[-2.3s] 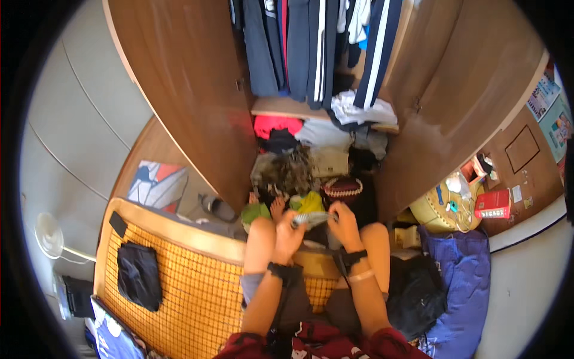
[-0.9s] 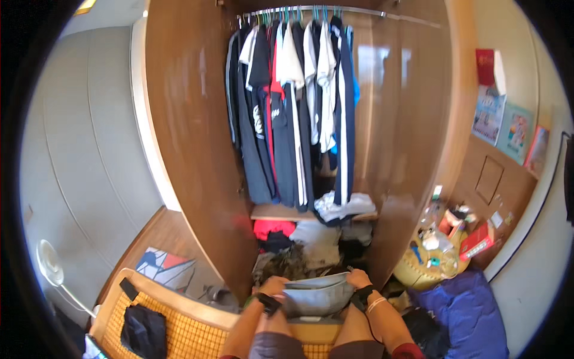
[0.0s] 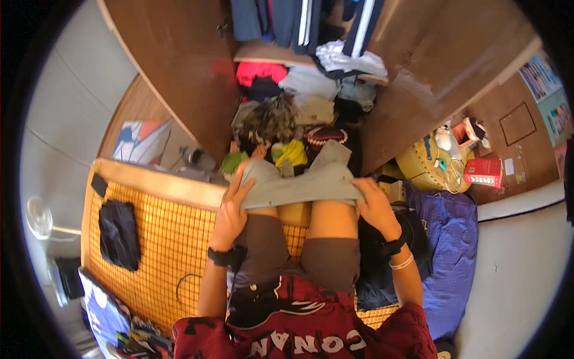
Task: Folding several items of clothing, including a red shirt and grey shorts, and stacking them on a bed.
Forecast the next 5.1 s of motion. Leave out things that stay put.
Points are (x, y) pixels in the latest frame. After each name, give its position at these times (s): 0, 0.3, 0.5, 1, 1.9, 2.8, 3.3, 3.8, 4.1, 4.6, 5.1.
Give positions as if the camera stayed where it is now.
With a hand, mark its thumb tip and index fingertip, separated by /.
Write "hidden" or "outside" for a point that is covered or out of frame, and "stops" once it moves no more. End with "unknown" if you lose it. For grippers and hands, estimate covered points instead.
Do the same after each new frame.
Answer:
light blue patterned pants: (303, 187) (295, 178) (295, 169) (290, 211) (297, 203) (305, 187) (304, 196) (307, 202) (306, 201) (309, 206) (315, 194)
left hand: (240, 205)/(253, 181) (227, 188)/(238, 164) (221, 194)/(231, 157) (245, 241)/(242, 212) (248, 238)/(256, 227) (256, 175)/(263, 176) (282, 180)/(290, 186) (301, 187)/(308, 181) (303, 186)/(303, 176) (304, 191)/(302, 190) (310, 209)/(306, 204)
right hand: (361, 198)/(355, 183) (360, 169)/(353, 158) (375, 177)/(368, 156) (354, 238)/(345, 213) (355, 235)/(348, 227) (355, 181)/(348, 186) (331, 182)/(322, 179) (315, 185)/(311, 183) (314, 185)/(309, 180) (316, 188)/(310, 187) (331, 182)/(324, 180)

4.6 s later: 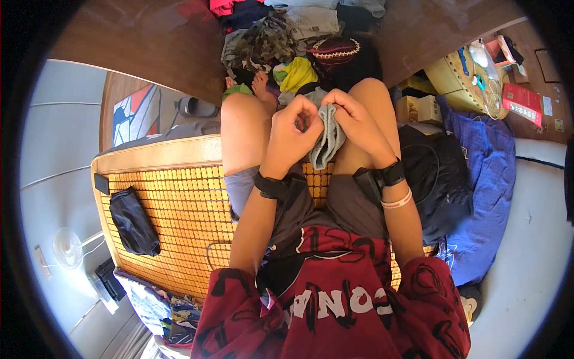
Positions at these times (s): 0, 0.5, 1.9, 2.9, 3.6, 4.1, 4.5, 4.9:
light blue patterned pants: (326, 133) (331, 116) (336, 113) (327, 111) (327, 111) (321, 114) (316, 113) (314, 112)
left hand: (316, 114)/(313, 114) (328, 137)/(322, 130) (325, 138)/(327, 122) (300, 121)/(304, 111) (303, 115)/(302, 108) (301, 118)/(303, 111) (298, 118)/(298, 108) (294, 116)/(295, 103)
right hand: (333, 109)/(323, 108) (351, 98)/(341, 96) (360, 92)/(348, 89) (356, 92)/(345, 90) (354, 94)/(343, 93) (345, 114)/(327, 88) (336, 117)/(329, 89) (332, 114)/(329, 98)

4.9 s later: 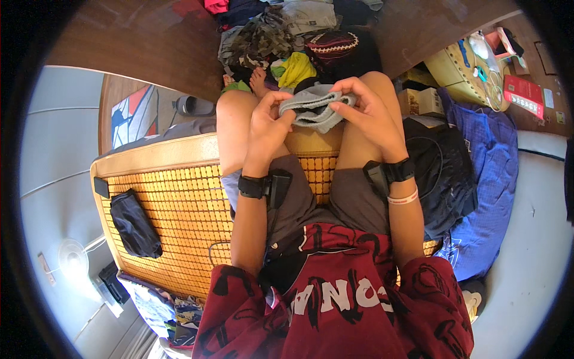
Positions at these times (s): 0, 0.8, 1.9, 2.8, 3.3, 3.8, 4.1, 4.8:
light blue patterned pants: (314, 107) (314, 110) (314, 105) hidden (324, 3) outside outside outside
right hand: (333, 108)/(329, 91) (339, 115)/(323, 94) (348, 101)/(346, 88) unknown

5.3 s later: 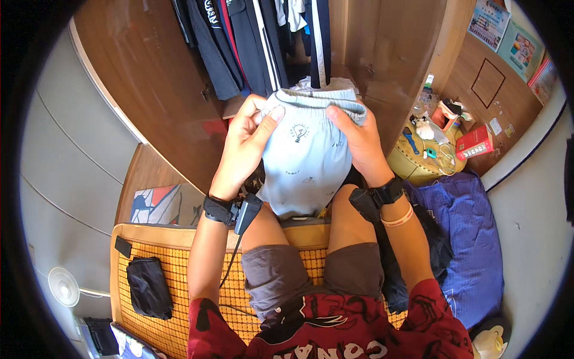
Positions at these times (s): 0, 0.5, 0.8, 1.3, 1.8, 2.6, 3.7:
light blue patterned pants: (307, 157) (309, 175) (304, 179) (308, 161) (305, 141) (149, 140) (179, 294)
left hand: (281, 114)/(278, 114) (301, 142)/(309, 129) (301, 155)/(308, 145) (280, 166)/(297, 158) (279, 120)/(290, 124) (61, 103)/(68, 83) (244, 332)/(237, 310)
right hand: (329, 110)/(322, 101) (316, 145)/(315, 116) (315, 151)/(316, 118) (316, 118)/(316, 94) (335, 73)/(337, 60) (142, 10)/(144, 35) (223, 148)/(216, 165)

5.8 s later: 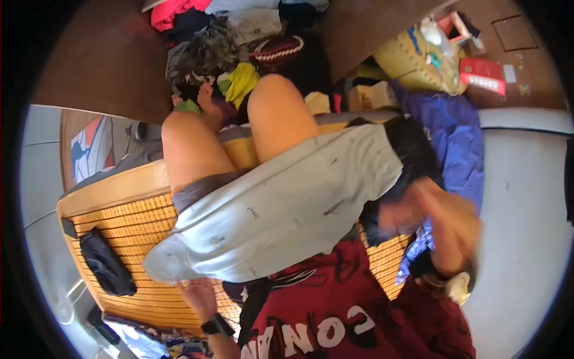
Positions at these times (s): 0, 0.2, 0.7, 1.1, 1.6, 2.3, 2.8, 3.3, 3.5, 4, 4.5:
light blue patterned pants: (283, 211) (290, 208) (275, 213) (266, 217) (259, 190) (263, 186) (253, 186) (284, 178) stops
left hand: (190, 277)/(195, 263) (166, 267)/(173, 251) (165, 275)/(169, 262) (120, 273)/(123, 254) (121, 243)/(127, 231) (133, 228)/(137, 215) (114, 253)/(117, 229) (263, 218)/(245, 182) (235, 217)/(220, 185) (168, 201)/(181, 197) (172, 201)/(156, 191)
right hand: (418, 203)/(399, 187) (412, 169)/(413, 157) (395, 155)/(408, 153) (430, 151)/(428, 147) (427, 141)/(420, 135) (402, 139)/(393, 136) (412, 129)/(394, 133) (412, 131)/(394, 132) (413, 128)/(394, 131) (411, 142)/(399, 134) (411, 133)/(401, 120)

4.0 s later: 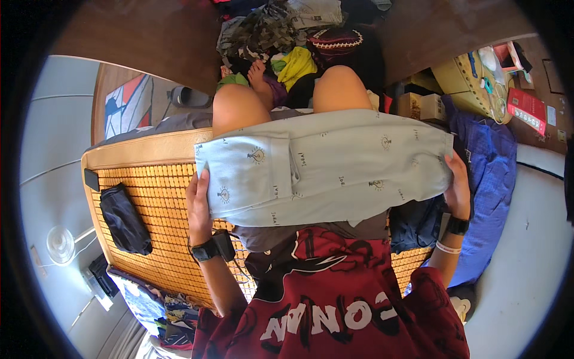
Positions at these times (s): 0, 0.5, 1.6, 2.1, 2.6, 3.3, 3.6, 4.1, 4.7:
light blue patterned pants: (325, 168) (325, 168) (299, 170) (281, 172) (302, 165) (295, 167) (293, 170) (300, 165) (320, 168)
left hand: (202, 172)/(214, 169) (207, 173)/(192, 161) (252, 153)/(250, 139) (152, 184)/(156, 159) (217, 152)/(201, 135) (207, 163)/(214, 167) (188, 175)/(205, 172) (188, 181)/(204, 183) (228, 160)/(242, 142)
right hand: (447, 156)/(436, 146) (449, 148)/(442, 133) (365, 148)/(384, 125) (372, 142)/(386, 141) (392, 151)/(401, 149) (348, 169)/(359, 124) (350, 167)/(364, 123) (396, 148)/(392, 140) (393, 160)/(388, 145)

